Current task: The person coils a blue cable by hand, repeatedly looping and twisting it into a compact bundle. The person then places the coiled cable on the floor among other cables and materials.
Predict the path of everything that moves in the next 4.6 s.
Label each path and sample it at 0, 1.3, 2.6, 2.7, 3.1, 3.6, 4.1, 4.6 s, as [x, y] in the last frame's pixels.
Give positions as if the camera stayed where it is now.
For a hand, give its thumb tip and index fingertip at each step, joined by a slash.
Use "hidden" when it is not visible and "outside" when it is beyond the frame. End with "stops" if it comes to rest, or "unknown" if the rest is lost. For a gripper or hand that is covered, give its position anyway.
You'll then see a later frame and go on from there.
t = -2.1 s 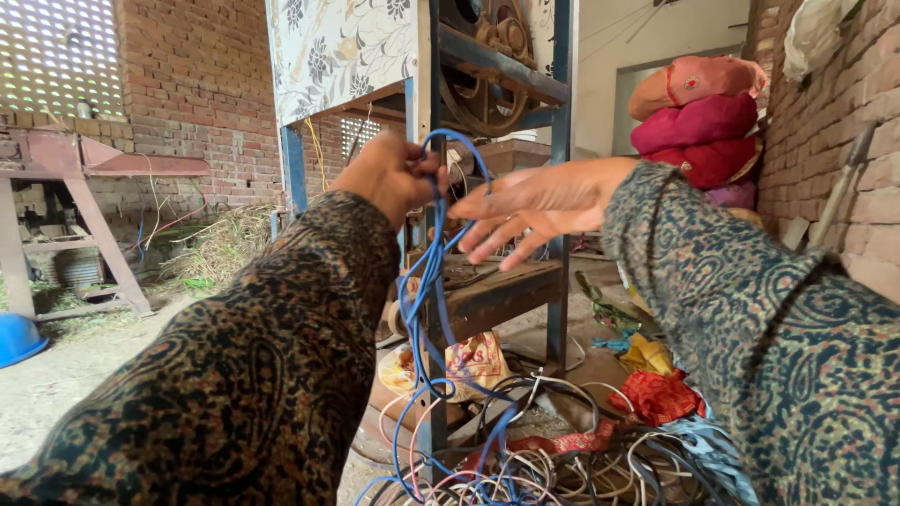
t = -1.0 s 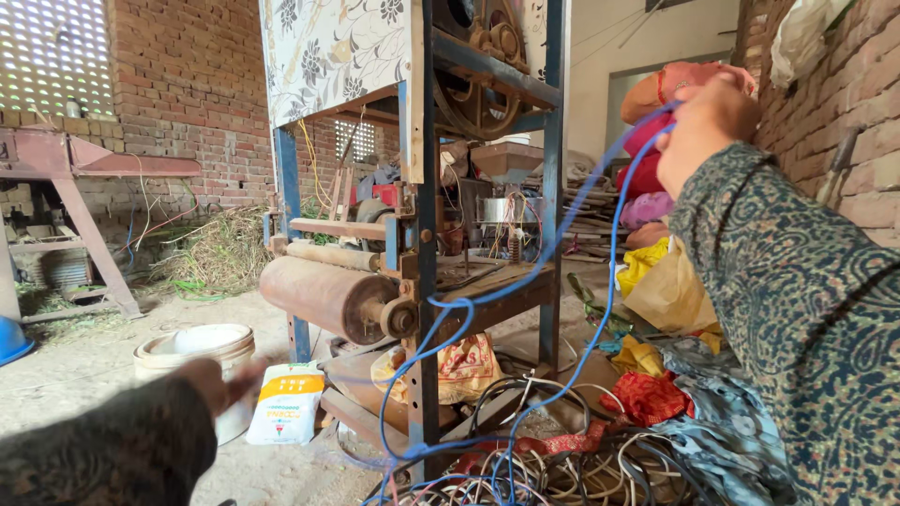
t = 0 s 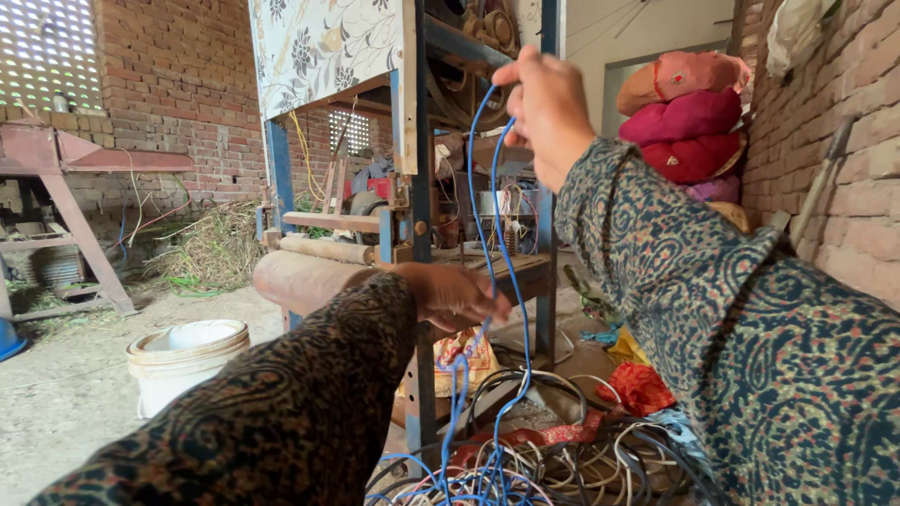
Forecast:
blue cable: [492, 274] [528, 248] [498, 253] [479, 244] [409, 273] [424, 302] [457, 281] [414, 267]
left hand: [513, 314]/[502, 304] [505, 198]/[517, 212] [481, 156]/[492, 159] [444, 125]/[459, 127] [348, 101]/[362, 84] [366, 82]/[384, 119] [479, 258]/[480, 273] [378, 260]/[395, 261]
right hand: [532, 47]/[504, 83] [520, 97]/[498, 138] [553, 36]/[547, 74] [518, 67]/[520, 101] [390, 238]/[386, 254] [439, 221]/[430, 245] [529, 142]/[516, 143] [637, 141]/[645, 135]

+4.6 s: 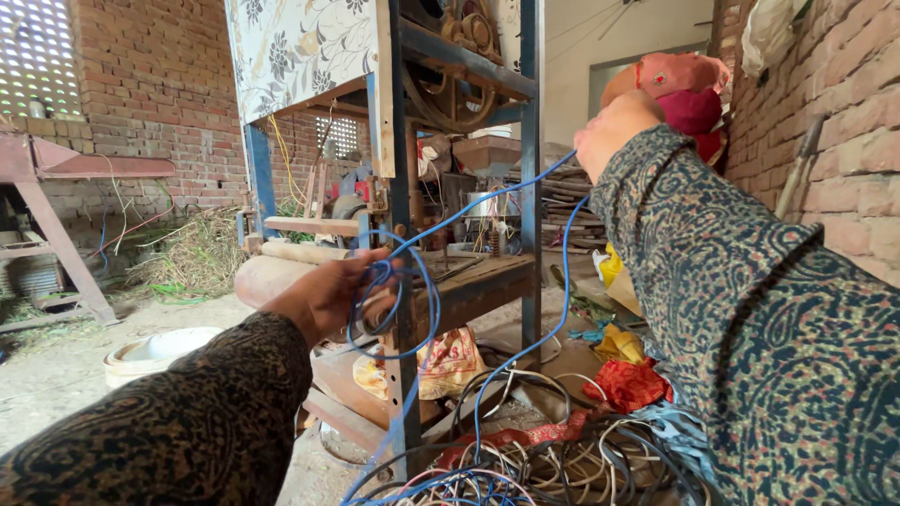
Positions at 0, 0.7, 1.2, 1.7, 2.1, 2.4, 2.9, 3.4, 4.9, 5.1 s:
blue cable: [401, 267] [384, 312] [573, 348] [508, 377] [517, 230] [476, 204] [426, 220] [432, 233] [419, 191] [410, 176]
left hand: [365, 260]/[382, 261] [256, 386]/[268, 386] [395, 392]/[400, 386] [538, 317]/[536, 350] [460, 183]/[472, 194] [415, 154]/[424, 153] [331, 155]/[340, 159] [319, 237]/[319, 241] [414, 142]/[417, 157] [394, 133]/[399, 150]
right hand: [618, 139]/[625, 134] [648, 141]/[658, 140] [583, 80]/[570, 79] [618, 79]/[601, 80] [568, 85]/[535, 131] [473, 125]/[454, 169] [463, 159]/[460, 181] [587, 137]/[582, 143] [444, 155]/[440, 185] [487, 106]/[451, 143]

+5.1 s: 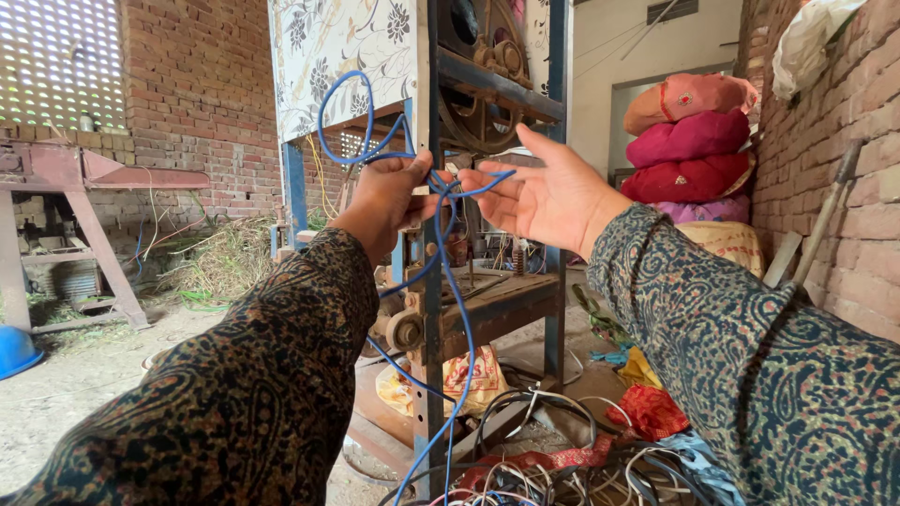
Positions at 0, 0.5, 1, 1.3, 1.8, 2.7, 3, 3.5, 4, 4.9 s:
blue cable: [442, 197] [441, 190] [454, 219] [475, 225] [442, 269] [497, 253] [532, 286] [487, 209] [518, 241] [490, 351]
left hand: [427, 155]/[431, 171] [429, 151]/[433, 168] [432, 180]/[433, 193] [454, 206]/[466, 228] [431, 255]/[440, 267] [286, 433]/[287, 434] [413, 351]/[410, 348] [479, 248]/[464, 282] [366, 360]/[357, 373] [346, 306]/[349, 312]
right hand: [520, 131]/[484, 166] [487, 171]/[485, 190] [461, 209]/[456, 224] [471, 214]/[478, 232] [521, 213]/[513, 207] [672, 125]/[660, 139] [517, 166]/[523, 171] [542, 139]/[542, 161] [702, 90]/[678, 110] [599, 169]/[612, 179]

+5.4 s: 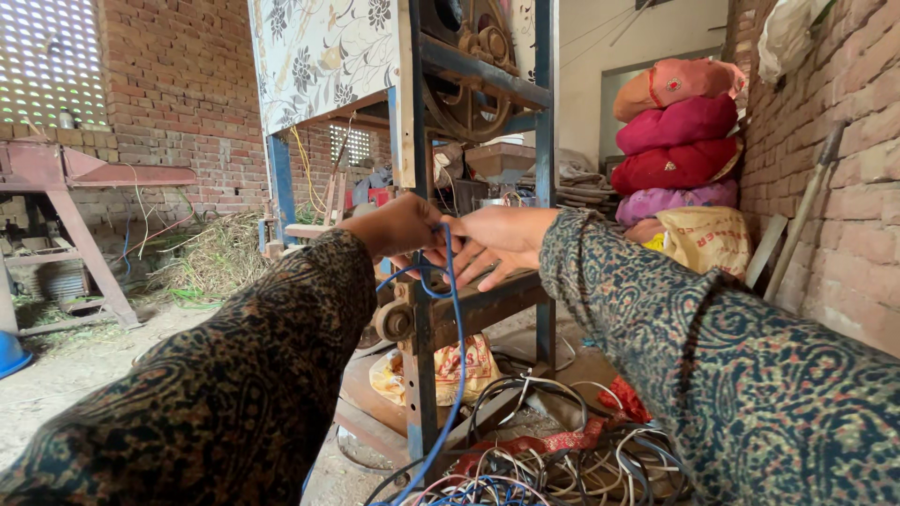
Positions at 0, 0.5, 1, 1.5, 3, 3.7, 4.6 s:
blue cable: [450, 274] [458, 274] [486, 224] [526, 232] [430, 341] [477, 356] [471, 204]
left hand: [445, 240]/[453, 245] [440, 243]/[435, 253] [453, 229]/[429, 265] [524, 209]/[505, 225] [229, 232]/[243, 220] [477, 231]/[474, 249] [344, 85]/[350, 120]
right hand: [444, 220]/[446, 261] [445, 228]/[447, 245] [517, 226]/[523, 235] [495, 237]/[505, 257] [588, 353]/[623, 367] [466, 238]/[480, 254] [489, 246]/[524, 255]

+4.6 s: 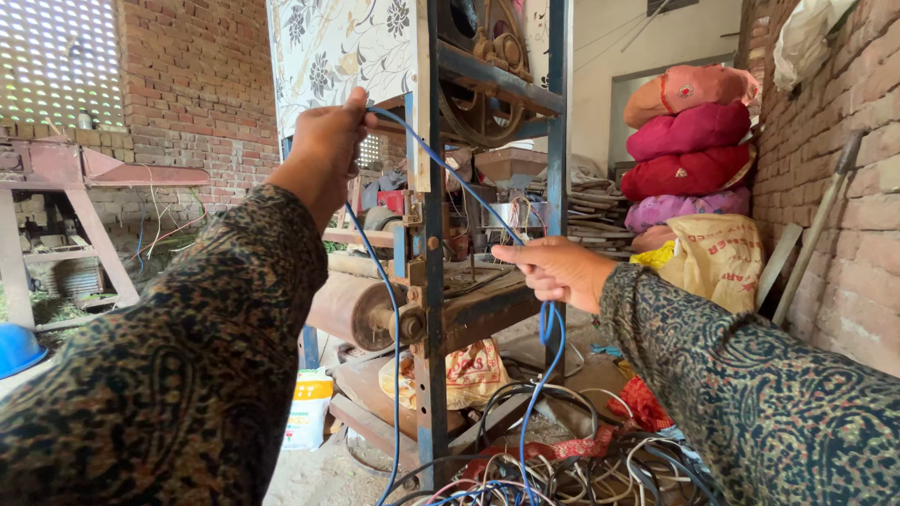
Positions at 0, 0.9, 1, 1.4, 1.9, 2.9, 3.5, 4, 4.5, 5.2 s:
blue cable: [485, 207] [518, 293] [522, 293] [484, 280] [462, 323] [495, 261] [541, 480] [461, 346] [505, 350] [527, 269]
left hand: [362, 88]/[367, 123] [303, 197]/[287, 227] [329, 245]/[314, 264] [412, 312]/[401, 327] [469, 258]/[459, 277] [341, 154]/[328, 180] [392, 375]/[391, 399] [464, 287]/[479, 319] [481, 254]/[458, 273] [401, 102]/[396, 118]
right hand: [502, 249]/[537, 259] [534, 303]/[542, 319] [540, 302]/[545, 319] [522, 258]/[524, 265] [457, 266]/[465, 268] [609, 369]/[642, 383] [559, 407]/[571, 401] [476, 307]/[484, 309] [459, 270]/[483, 288] [556, 340]/[572, 361]

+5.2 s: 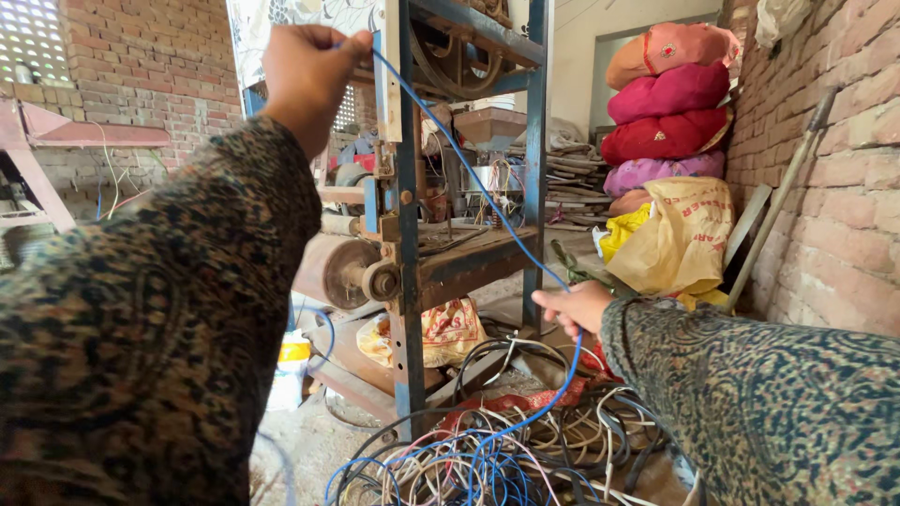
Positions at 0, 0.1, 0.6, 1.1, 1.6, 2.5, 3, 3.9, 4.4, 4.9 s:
blue cable: [506, 225] [508, 226] [480, 269] [471, 295] [459, 266] [470, 268] [456, 241] [421, 177] [433, 241] [402, 248]
left hand: [369, 37]/[364, 56] [367, 48]/[363, 68] [404, 251]/[399, 261] [514, 246]/[524, 253] [462, 318]/[478, 319] [568, 196]/[585, 242] [435, 160]/[454, 172] [398, 161]/[414, 187] [426, 148]/[433, 170] [456, 201]/[460, 221]
right hand: [535, 299]/[551, 319] [544, 295]/[559, 318] [536, 219]/[545, 237] [501, 154]/[507, 166] [530, 51]/[519, 56] [475, 131]/[491, 148] [448, 157]/[440, 191] [431, 167]/[433, 193] [444, 130]/[438, 144] [451, 124]/[442, 128]

